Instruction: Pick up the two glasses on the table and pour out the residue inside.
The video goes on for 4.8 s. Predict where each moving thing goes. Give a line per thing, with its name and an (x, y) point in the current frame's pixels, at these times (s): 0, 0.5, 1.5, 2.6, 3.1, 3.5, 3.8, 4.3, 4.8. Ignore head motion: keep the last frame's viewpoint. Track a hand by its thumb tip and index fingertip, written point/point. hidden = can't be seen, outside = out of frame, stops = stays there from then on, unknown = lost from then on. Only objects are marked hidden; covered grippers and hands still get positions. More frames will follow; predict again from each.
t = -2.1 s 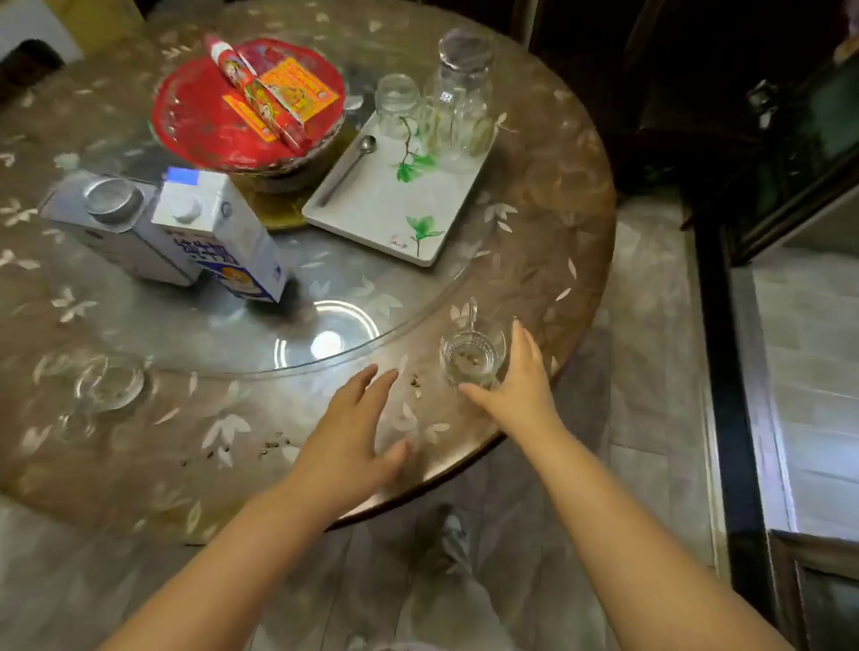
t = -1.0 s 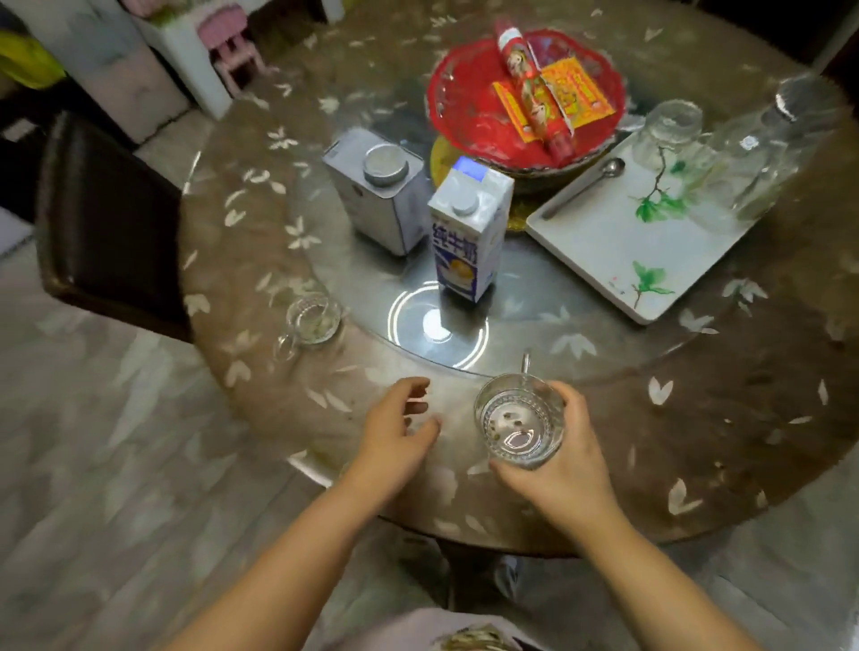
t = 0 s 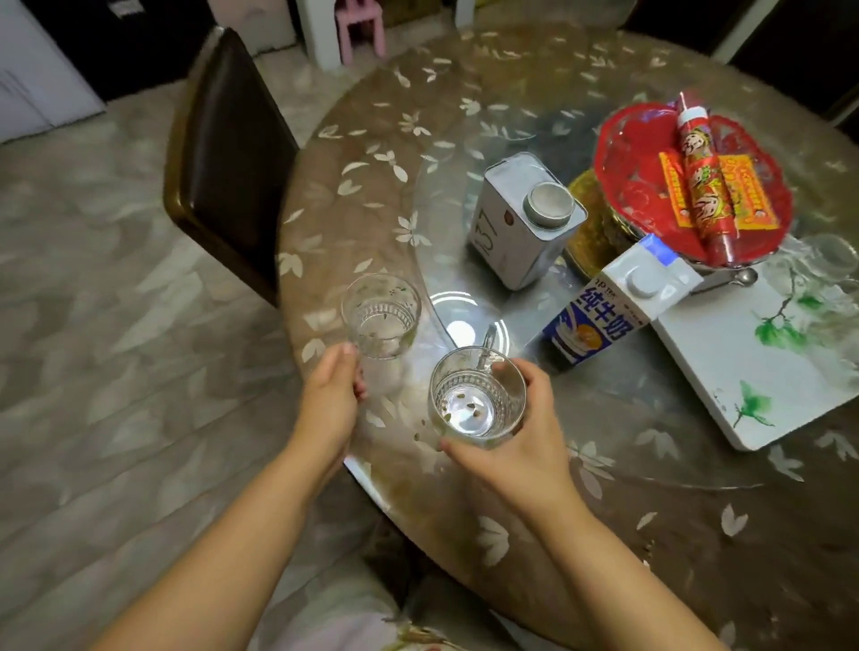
clear glass mug: (476, 396) outside hidden outside outside outside outside outside outside
clear glass mug: (381, 315) outside hidden outside outside outside outside outside outside
left hand: (352, 345)/(366, 370) outside unknown
right hand: (444, 444)/(495, 366) outside unknown

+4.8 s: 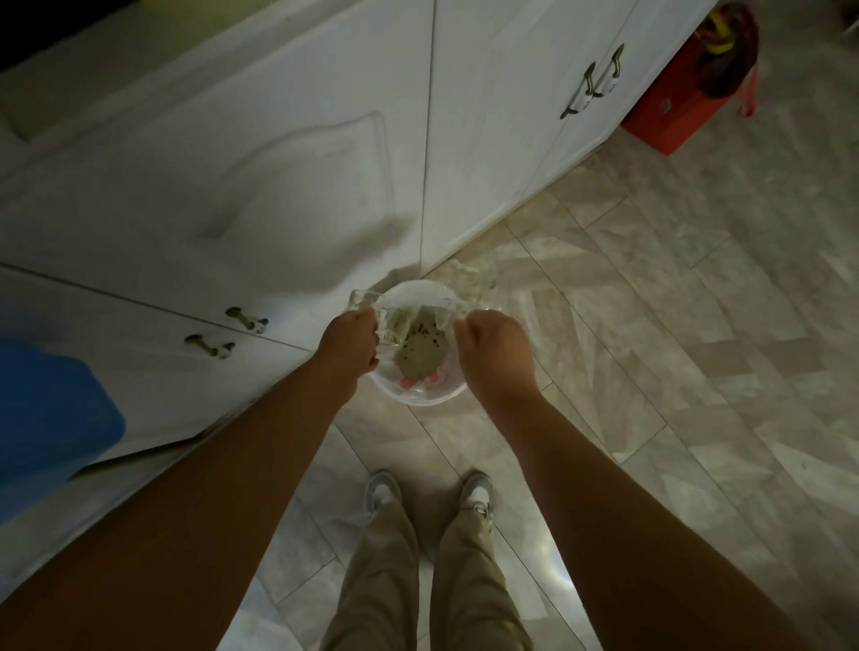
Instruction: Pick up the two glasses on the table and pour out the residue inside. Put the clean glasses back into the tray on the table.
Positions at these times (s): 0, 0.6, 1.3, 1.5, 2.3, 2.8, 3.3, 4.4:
clear glass mug: (460, 289) (506, 309) (855, 646) outside hidden hidden hidden hidden
clear glass mug: (385, 319) (427, 268) (559, 416) outside hidden hidden hidden hidden
left hand: (370, 313)/(383, 326) (458, 269)/(483, 278) (533, 412)/(487, 498) outside unknown
right hand: (468, 327)/(470, 350) (591, 338)/(622, 372) outside outside unknown

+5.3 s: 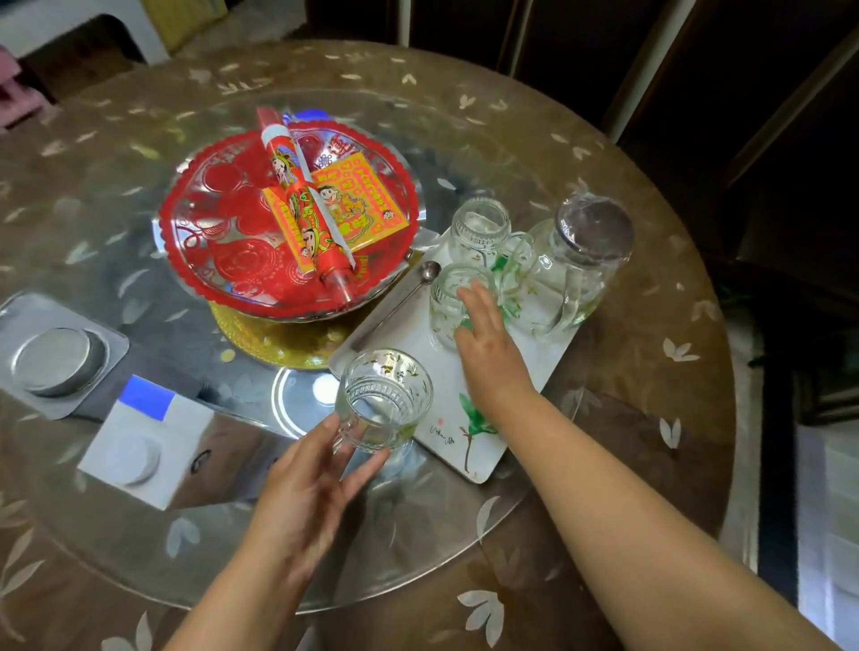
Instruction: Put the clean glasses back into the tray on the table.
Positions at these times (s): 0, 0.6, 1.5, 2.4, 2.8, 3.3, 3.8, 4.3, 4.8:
clear glass mug: (460, 303) (452, 293) stops
clear glass mug: (384, 399) (385, 405) (523, 371) (408, 344) (406, 342) (414, 345) (410, 334) stops
left hand: (340, 422)/(359, 416) (342, 428)/(354, 431) (439, 387)/(473, 419) (426, 469)/(425, 453) (426, 476)/(426, 449) (426, 477)/(427, 463) (426, 482)/(425, 470) (432, 477)/(429, 465) (220, 647)/(220, 628)
right hand: (478, 364)/(465, 360) (464, 357)/(450, 357) (520, 407)/(553, 343) (402, 379)/(403, 309) (401, 376)/(402, 303) (406, 374)/(479, 310) (396, 363)/(469, 306) (429, 410)/(466, 355) (302, 527)/(290, 463)

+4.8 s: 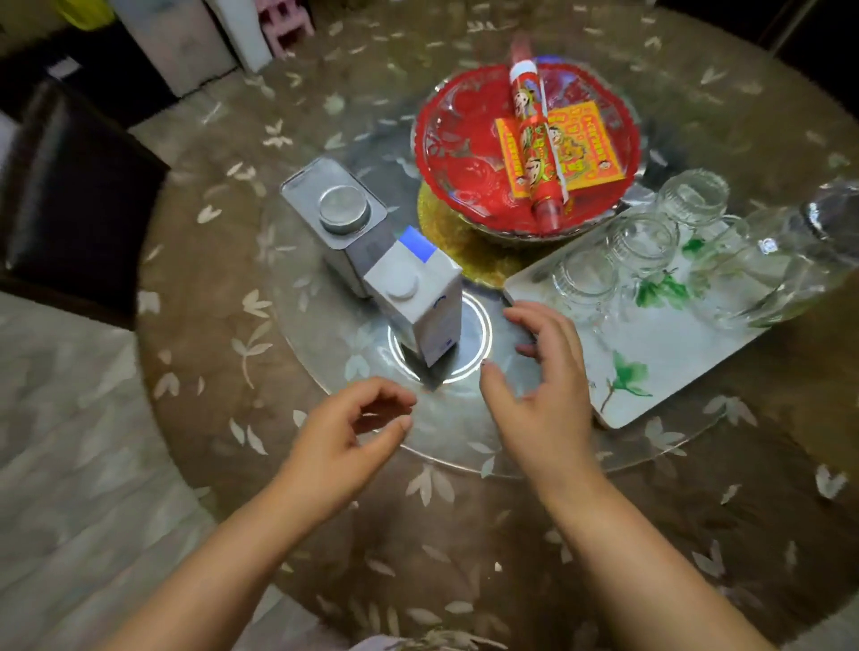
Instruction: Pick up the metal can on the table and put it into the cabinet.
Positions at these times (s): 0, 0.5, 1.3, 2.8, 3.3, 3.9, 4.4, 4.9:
white rectangular metal can marked 137: (338, 226) (338, 226) (312, 206) outside outside hidden hidden hidden
left hand: (410, 419)/(415, 406) (281, 250)/(246, 209) (343, 237)/(294, 163) unknown
right hand: (492, 364)/(503, 313) (396, 250)/(385, 198) (314, 212)/(320, 182) outside unknown

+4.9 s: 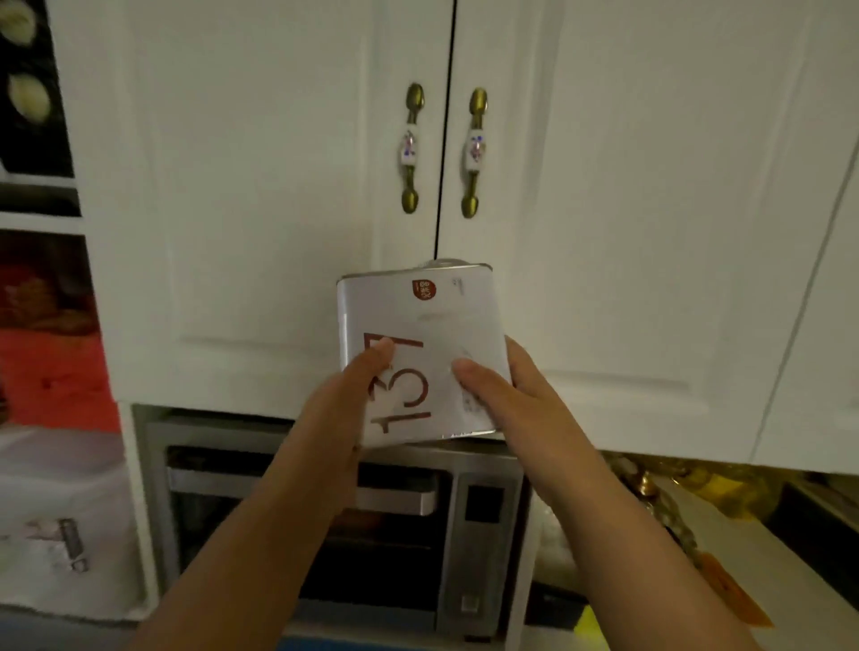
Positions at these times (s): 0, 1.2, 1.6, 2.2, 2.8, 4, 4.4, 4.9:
white rectangular metal can marked 137: (423, 353) (271, 240) (475, 316) outside (858, 472) (626, 459) (506, 389) (558, 353)
white cabinet door with brass and ceramic handle: (638, 215) (661, 126) outside outside outside outside stops
left hand: (401, 350)/(400, 356) (246, 230)/(255, 254) (406, 289)/(454, 290) (754, 402)/(719, 365) (762, 433)/(726, 403) (585, 444)/(582, 412) (483, 383)/(488, 358) (536, 353)/(519, 320)
right hand: (463, 358)/(466, 329) (455, 172)/(573, 81) outside unknown

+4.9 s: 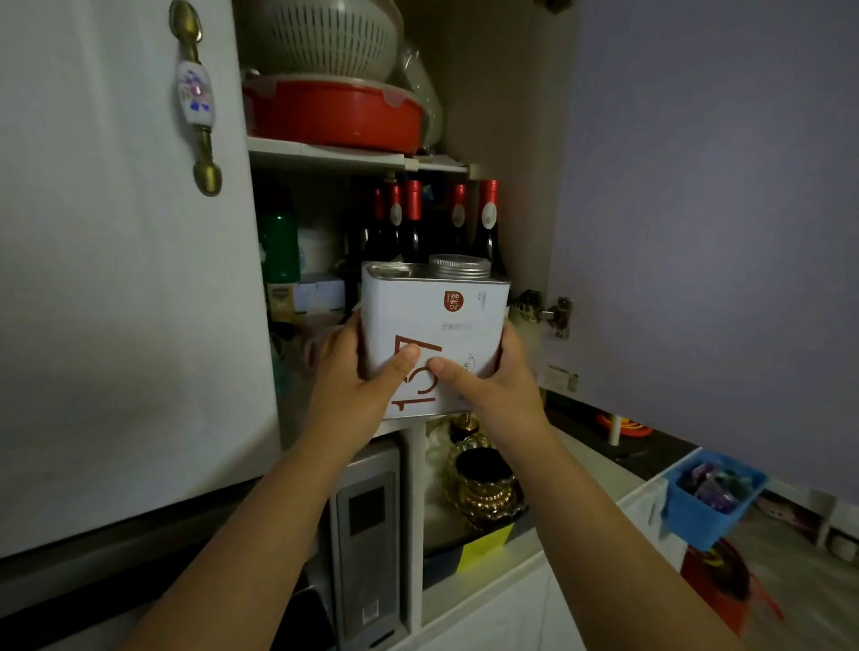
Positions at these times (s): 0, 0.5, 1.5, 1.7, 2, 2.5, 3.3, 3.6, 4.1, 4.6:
white rectangular metal can marked 137: (432, 341) (403, 353) (371, 344) (371, 343) (370, 343) (379, 345) stops
white cabinet door with brass and ceramic handle: (711, 215) (711, 215) (711, 215) (711, 215) (711, 215) (711, 215) outside outside outside (511, 260)
left hand: (410, 346)/(376, 312) (385, 359)/(354, 326) (349, 380)/(322, 339) (351, 382)/(319, 334) (356, 386)/(320, 333) (384, 396)/(360, 332) outside outside outside/(843, 343) (432, 358)/(380, 272)
right hand: (431, 360)/(475, 315) (400, 369)/(433, 324) (386, 373)/(404, 336) (390, 372)/(408, 341) (391, 373)/(410, 342) (446, 388)/(468, 332) outside outside outside (388, 508)/(457, 405)

